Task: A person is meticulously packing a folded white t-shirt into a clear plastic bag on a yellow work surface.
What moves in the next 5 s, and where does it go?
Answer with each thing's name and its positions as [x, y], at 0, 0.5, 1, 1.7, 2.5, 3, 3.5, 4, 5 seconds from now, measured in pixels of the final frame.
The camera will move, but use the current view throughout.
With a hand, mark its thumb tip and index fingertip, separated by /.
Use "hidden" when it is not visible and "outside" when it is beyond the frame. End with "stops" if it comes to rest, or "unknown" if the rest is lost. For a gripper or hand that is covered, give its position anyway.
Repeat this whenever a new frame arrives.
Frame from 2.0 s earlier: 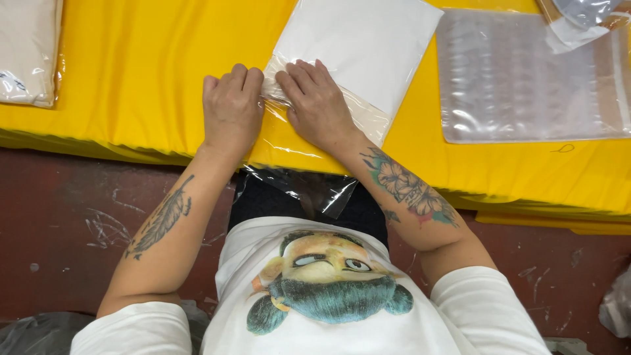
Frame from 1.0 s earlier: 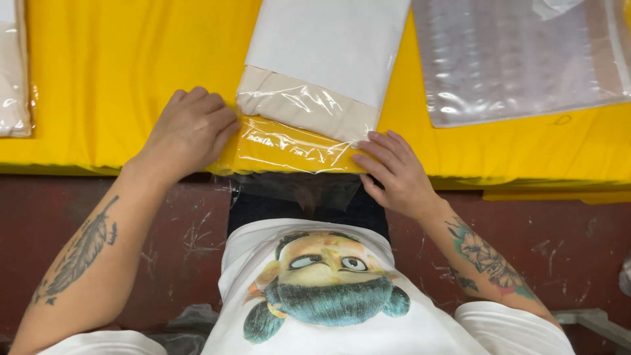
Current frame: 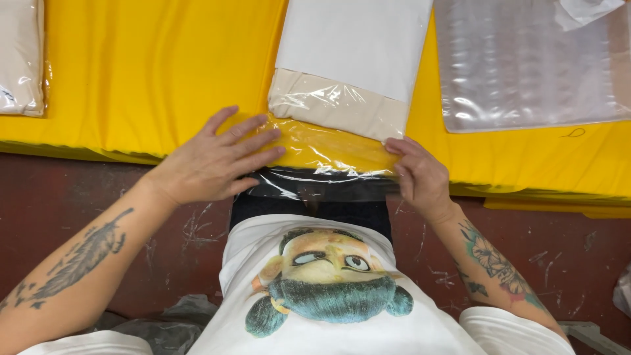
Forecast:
folded cream t-shirt with white paper in a clear plastic bag: [345, 71] [353, 69] [358, 53] [370, 26] [366, 30] [305, 10] [326, 42] [323, 35] [323, 30]
left hand: [260, 176]/[283, 152] [282, 181]/[304, 156] [279, 66]/[280, 73] [307, 34]/[295, 36] [355, 90]/[374, 42] [279, 39]/[306, 34] [299, 133]/[311, 127] [299, 121]/[301, 120] [285, 109]/[285, 108]
right hand: [393, 164]/[394, 164] [430, 127]/[420, 133] [440, 98]/[431, 110] [448, 50]/[446, 62] [417, 64]/[449, 42] outside [340, 126]/[344, 98] [320, 106]/[323, 99] [312, 102]/[317, 99]

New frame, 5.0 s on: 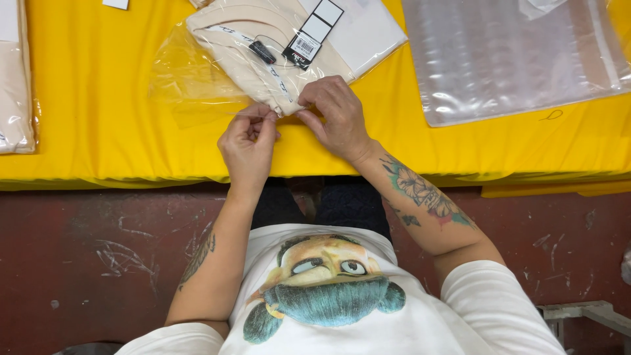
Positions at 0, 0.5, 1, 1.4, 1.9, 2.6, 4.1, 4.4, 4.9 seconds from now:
folded cream t-shirt with white paper in a clear plastic bag: [298, 37] [299, 39] [304, 38] [307, 38] [306, 39] [301, 41] [322, 41] [325, 40] [331, 39]
left hand: [269, 117]/[269, 116] [260, 116]/[261, 110] [260, 115]/[282, 110] [284, 118]/[293, 113] [285, 116]/[298, 109] [298, 124]/[298, 121] [338, 122]/[337, 119] [343, 121]/[346, 121] [352, 123]/[356, 118]
right hand: [295, 107]/[299, 104] [305, 105]/[308, 102] [317, 103]/[321, 102] [318, 104]/[322, 103] [319, 103]/[324, 103] [315, 110]/[315, 107] [347, 132]/[356, 127] [355, 120]/[358, 119] [362, 127]/[365, 127]

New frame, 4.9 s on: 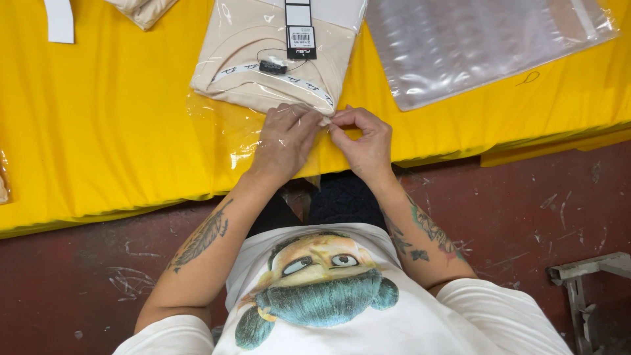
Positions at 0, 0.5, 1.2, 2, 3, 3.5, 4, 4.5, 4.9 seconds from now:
folded cream t-shirt with white paper in a clear plastic bag: [280, 41] [283, 42] [286, 41] [287, 31] [310, 39] [313, 64] [315, 69] [306, 81] [311, 82]
left hand: [318, 123]/[321, 117] [319, 123]/[324, 121] [328, 140]/[338, 128] [315, 114]/[338, 100] [321, 104]/[318, 99] [318, 134]/[341, 118] [337, 143]/[346, 139] [334, 169]/[333, 163] [354, 161]/[346, 160]
right hand: [330, 125]/[332, 125] [326, 127]/[319, 123] [346, 105]/[338, 100] [353, 113]/[346, 101] [304, 178]/[306, 177] [354, 52]/[343, 36] [344, 51]/[335, 32] [335, 59]/[336, 34] [331, 64]/[336, 38]

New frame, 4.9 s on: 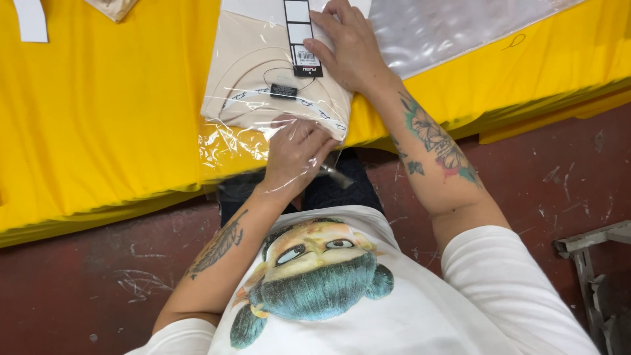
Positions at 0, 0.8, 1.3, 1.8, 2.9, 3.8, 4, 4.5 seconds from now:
folded cream t-shirt with white paper in a clear plastic bag: [288, 59] [284, 48] [284, 47] [295, 43] [332, 40] [315, 52] [316, 53] [310, 57]
left hand: [338, 137]/[329, 136] [318, 123]/[334, 105] [333, 118]/[336, 103] [333, 114]/[332, 112] [340, 118]/[349, 97] [226, 44]/[235, 57] [234, 63]/[225, 63] [215, 52]/[211, 59]
right hand: [308, 41]/[310, 13] [337, 137]/[342, 107] [345, 110]/[346, 110] [348, 112]/[346, 115] [345, 102]/[341, 99] [298, 112]/[283, 75] [295, 139]/[281, 79] [291, 169]/[267, 112]

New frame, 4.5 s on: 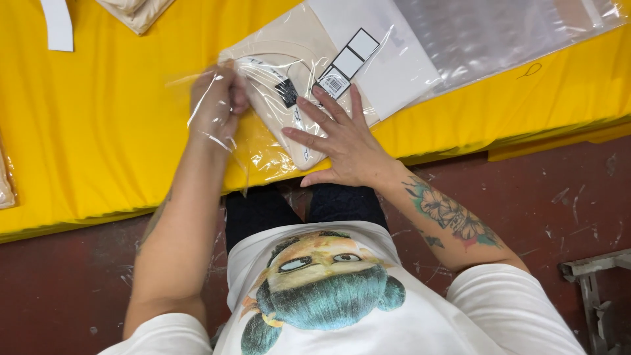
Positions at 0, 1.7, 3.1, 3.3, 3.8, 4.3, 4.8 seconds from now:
folded cream t-shirt with white paper in a clear plastic bag: [327, 79] [284, 80] [286, 44] [286, 48] [282, 52] [287, 52] [287, 48]
left hand: [235, 69]/[231, 77] [249, 164]/[266, 172] [226, 155]/[229, 148] [223, 155]/[230, 156] [231, 151]/[228, 150] [272, 164]/[274, 151] [265, 168]/[268, 150]
right hand: [302, 187]/[283, 131] [216, 44]/[207, 1] [292, 156]/[271, 101] [293, 158]/[272, 102] [293, 144]/[277, 111] [307, 120]/[308, 108] [302, 120]/[304, 115]

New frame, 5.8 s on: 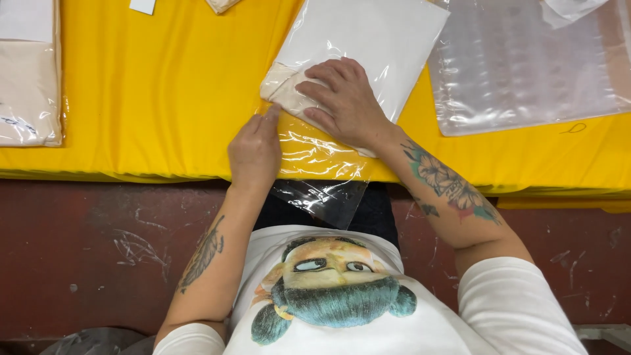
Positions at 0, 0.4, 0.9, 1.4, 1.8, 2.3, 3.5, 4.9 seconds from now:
folded cream t-shirt with white paper in a clear plastic bag: [350, 67] [351, 73] [352, 77] [356, 75] [342, 68] [341, 72] [332, 50] [351, 66]
left hand: [266, 122]/[273, 104] [254, 112]/[262, 100] [261, 92]/[265, 97] [261, 92]/[268, 111] [260, 100]/[262, 107] [265, 112]/[275, 101] [266, 184]/[275, 139] [282, 108]/[292, 107]
right hand: [304, 108]/[299, 88] [298, 135]/[276, 125] [284, 96]/[283, 94] [297, 103]/[300, 106] [317, 129]/[311, 102] [354, 126]/[349, 102] [339, 103]/[319, 89] [417, 111]/[405, 119]

